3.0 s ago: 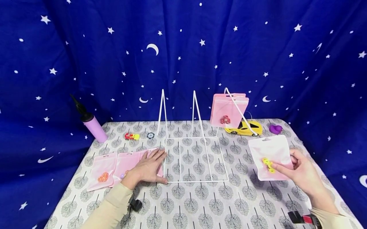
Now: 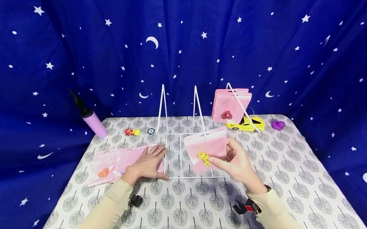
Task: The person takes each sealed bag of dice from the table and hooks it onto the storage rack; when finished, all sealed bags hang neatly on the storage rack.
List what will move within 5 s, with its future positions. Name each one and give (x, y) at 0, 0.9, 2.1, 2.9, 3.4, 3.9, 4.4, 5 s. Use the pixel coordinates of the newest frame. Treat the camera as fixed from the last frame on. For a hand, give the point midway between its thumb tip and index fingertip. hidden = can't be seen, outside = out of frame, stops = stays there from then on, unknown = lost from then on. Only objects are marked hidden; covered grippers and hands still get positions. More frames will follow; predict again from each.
pink bag of yellow dice: (207, 150) (203, 130) (199, 114) (196, 108) (197, 107) stops
right hand: (220, 152) (211, 132) (206, 116) (203, 110) (204, 115) (205, 129) (212, 138) (220, 143)

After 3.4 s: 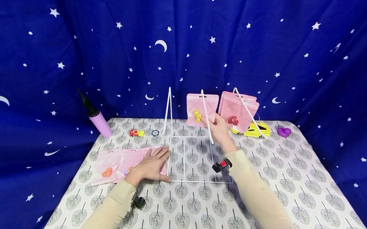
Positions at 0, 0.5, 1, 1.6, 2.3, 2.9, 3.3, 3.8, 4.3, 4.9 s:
right hand: (210, 119) (209, 133) (216, 142) (224, 148) (230, 155) (234, 164) (234, 168) stops

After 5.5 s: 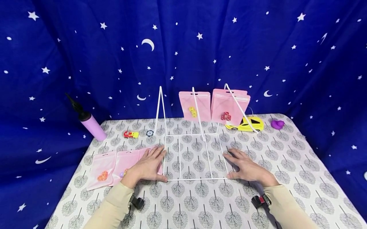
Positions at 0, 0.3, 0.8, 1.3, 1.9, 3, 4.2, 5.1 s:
pink bag of yellow dice: (149, 160) (149, 160) (149, 160) (149, 160) (148, 163) (152, 164) (154, 164) (155, 165)
left hand: (173, 165) (173, 166) (167, 164) (158, 160) (147, 161) (152, 163) (155, 163) (159, 165)

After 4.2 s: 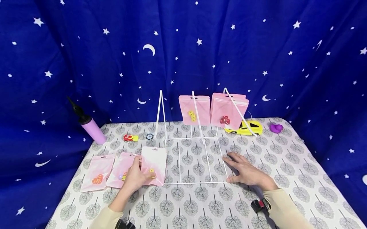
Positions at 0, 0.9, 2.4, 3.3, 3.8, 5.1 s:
pink bag of yellow dice: (154, 167) (155, 167) (178, 175) (193, 176) (199, 175) (201, 164)
left hand: (155, 166) (158, 168) (181, 177) (194, 181) (201, 180) (204, 168)

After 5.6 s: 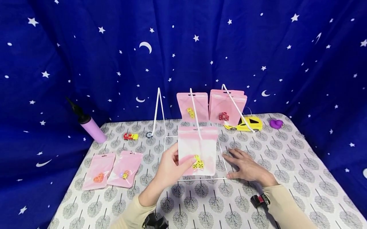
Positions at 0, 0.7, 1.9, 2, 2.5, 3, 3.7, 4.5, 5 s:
pink bag of yellow dice: (197, 151) (195, 134) (193, 120) (193, 120) (193, 118) (193, 115) stops
left hand: (201, 153) (198, 138) (197, 124) (197, 123) (196, 119) (197, 118) (197, 121) (187, 131) (178, 134)

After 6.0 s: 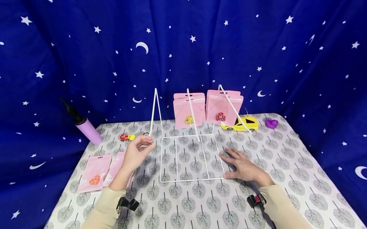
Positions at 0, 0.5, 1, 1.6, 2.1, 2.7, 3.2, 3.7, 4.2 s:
left hand: (159, 143) (142, 151) (126, 156) (121, 161) (122, 164) (122, 168) stops

